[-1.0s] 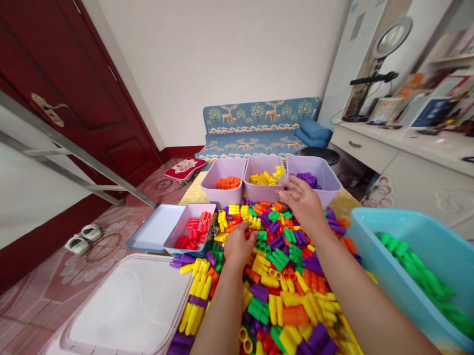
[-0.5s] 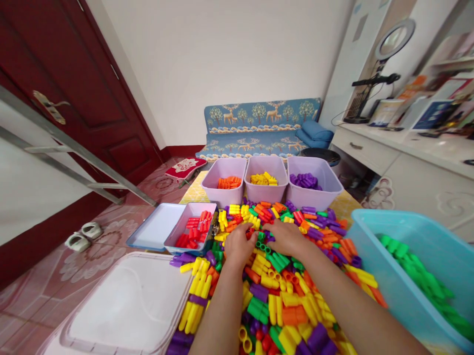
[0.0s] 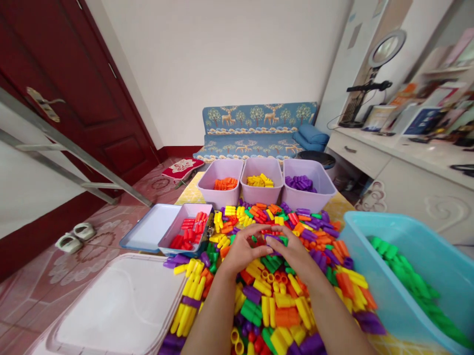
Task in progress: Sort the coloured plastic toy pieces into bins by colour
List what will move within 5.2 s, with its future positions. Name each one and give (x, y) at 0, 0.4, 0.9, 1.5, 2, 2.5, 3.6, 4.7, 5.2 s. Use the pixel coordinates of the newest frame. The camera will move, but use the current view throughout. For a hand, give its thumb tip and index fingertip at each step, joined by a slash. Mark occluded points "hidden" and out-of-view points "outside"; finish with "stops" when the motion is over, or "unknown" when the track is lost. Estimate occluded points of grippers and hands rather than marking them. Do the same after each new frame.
bunch of purple plastic toy pieces: (276, 239) (261, 233) (266, 234) (265, 233) (266, 234) (264, 230) (314, 172) hidden hidden
left hand: (273, 247)/(271, 227) (266, 238)/(262, 227) (266, 238)/(259, 233) (266, 242)/(259, 232) (267, 243)/(262, 231) (259, 232)/(256, 226) (257, 229)/(257, 229) (263, 236)/(268, 229) (240, 221)/(249, 223)
right hand: (267, 237)/(267, 230) (267, 236)/(265, 229) (268, 236)/(267, 232) (266, 240)/(275, 238) (265, 244)/(266, 229) (270, 236)/(267, 228) (300, 188)/(316, 171) (273, 237)/(272, 231) (258, 262)/(253, 255)

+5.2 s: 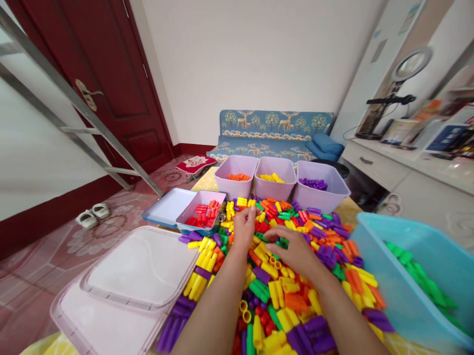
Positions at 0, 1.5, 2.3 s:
bunch of yellow plastic toy pieces: hidden (276, 247) (285, 223)
left hand: (254, 207)/(261, 212) (255, 207)/(262, 215) (285, 233)/(279, 218)
right hand: (269, 245)/(264, 239) (275, 250)/(268, 249) (281, 224)/(283, 221)

